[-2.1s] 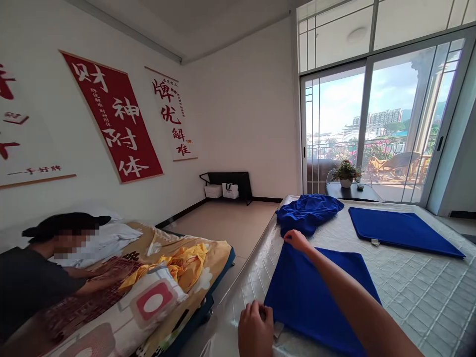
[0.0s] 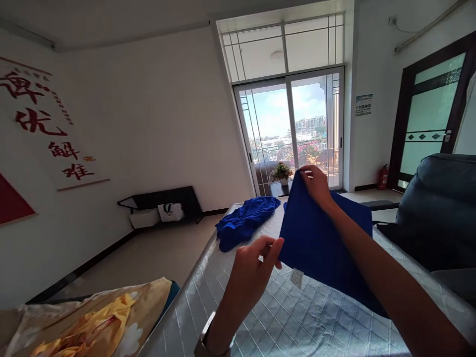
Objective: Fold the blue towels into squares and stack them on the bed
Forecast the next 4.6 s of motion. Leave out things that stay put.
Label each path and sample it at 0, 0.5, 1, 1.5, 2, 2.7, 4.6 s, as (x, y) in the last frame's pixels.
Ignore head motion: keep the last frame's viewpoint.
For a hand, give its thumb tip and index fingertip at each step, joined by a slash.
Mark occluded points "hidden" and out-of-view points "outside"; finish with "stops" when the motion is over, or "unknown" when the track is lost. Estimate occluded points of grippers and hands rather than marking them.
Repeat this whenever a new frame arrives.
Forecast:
blue square towel with white tag: (327, 248) (287, 278) (291, 277) (291, 269) (297, 299) (283, 230) (291, 285)
left hand: (281, 241)/(280, 256) (246, 306)/(248, 319) (244, 307)/(246, 308) (239, 301)/(241, 297) (214, 275)/(218, 265) (232, 210)/(232, 211) unknown
right hand: (300, 175)/(297, 172) (319, 293)/(316, 298) (350, 311)/(341, 313) (356, 299)/(348, 287) (387, 268)/(373, 247) (332, 196)/(327, 196) (354, 319)/(346, 317)

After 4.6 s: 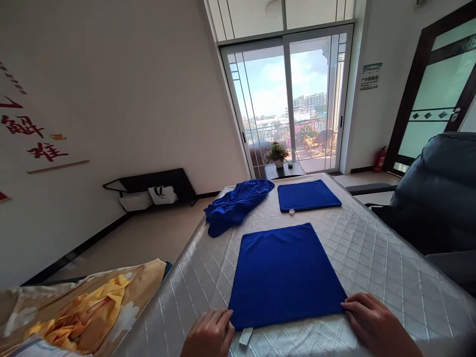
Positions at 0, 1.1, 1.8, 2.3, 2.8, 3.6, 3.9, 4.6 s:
right hand: (348, 312)/(340, 308) (348, 312)/(340, 308) (319, 279)/(318, 259) (324, 281)/(319, 262) (321, 280)/(321, 260) (305, 247)/(309, 233) stops

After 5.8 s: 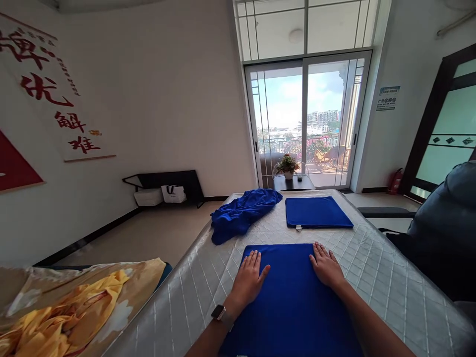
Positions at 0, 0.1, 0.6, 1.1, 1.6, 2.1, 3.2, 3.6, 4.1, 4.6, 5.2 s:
left hand: (270, 268)/(263, 254) (289, 268)/(282, 252) (293, 255)/(286, 245) (253, 254)/(247, 246) (255, 258)/(256, 247) (258, 261)/(255, 249) (283, 257)/(277, 246) (257, 256)/(251, 246) (256, 255)/(250, 246) (250, 249)/(249, 244) (245, 248)/(247, 246)

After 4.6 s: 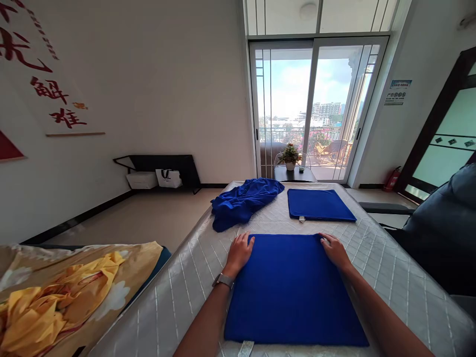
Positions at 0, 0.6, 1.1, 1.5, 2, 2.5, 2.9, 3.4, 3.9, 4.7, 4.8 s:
left hand: (253, 238)/(252, 233) (248, 237)/(250, 235) (249, 234)/(249, 231) (258, 238)/(260, 233) (261, 244)/(257, 233) (261, 244)/(257, 233) (279, 240)/(272, 231) (317, 248)/(308, 237) (265, 244)/(255, 234) stops
right hand: (322, 239)/(318, 233) (324, 238)/(318, 235) (324, 239)/(319, 234) (317, 244)/(316, 233) (317, 246)/(317, 236) (318, 247)/(318, 235) (318, 247)/(318, 235) (320, 247)/(318, 235) (320, 246)/(319, 235) (317, 249)/(320, 237) (317, 249)/(320, 237)

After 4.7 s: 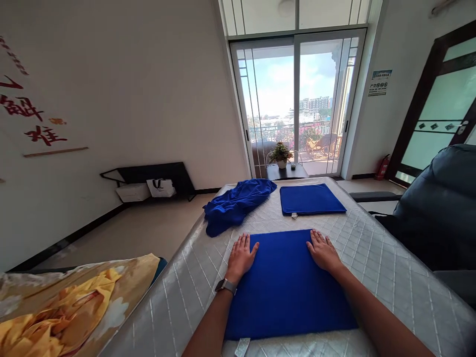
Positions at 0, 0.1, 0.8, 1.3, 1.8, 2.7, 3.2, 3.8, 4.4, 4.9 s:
left hand: (258, 244)/(248, 235) (258, 243)/(247, 235) (302, 250)/(293, 238) (258, 248)/(248, 238) (258, 248)/(248, 238) (291, 247)/(282, 237) (278, 255)/(269, 242) (251, 254)/(240, 244) (251, 255)/(242, 244) (270, 258)/(260, 245)
right hand: (309, 244)/(312, 232) (309, 244)/(312, 232) (309, 244)/(312, 232) (310, 244)/(311, 232) (308, 248)/(311, 235) (309, 247)/(312, 235) (309, 247)/(312, 234) (309, 248)/(312, 235) (313, 260)/(315, 244) (313, 260)/(315, 245)

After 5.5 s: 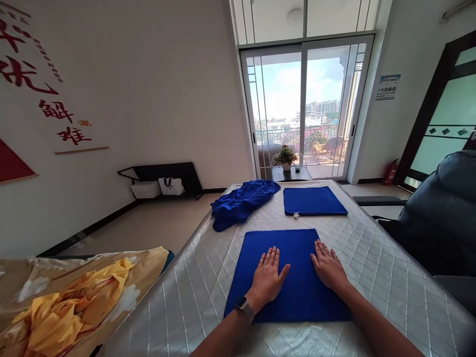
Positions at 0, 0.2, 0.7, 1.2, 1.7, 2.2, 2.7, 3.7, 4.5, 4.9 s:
left hand: (287, 267)/(280, 251) (260, 267)/(250, 252) (256, 268)/(247, 254) (263, 267)/(253, 250) (324, 285)/(317, 262) (260, 295)/(252, 270) (261, 295)/(251, 270) (257, 301)/(251, 276) (251, 301)/(239, 277) (259, 289)/(249, 268)
right hand: (313, 257)/(315, 243) (313, 257)/(315, 243) (314, 265)/(316, 250) (316, 270)/(318, 254) (320, 274)/(316, 257) (317, 270)/(318, 254) (319, 293)/(322, 272) (320, 293)/(324, 272) (314, 271)/(317, 254) (312, 263)/(316, 248)

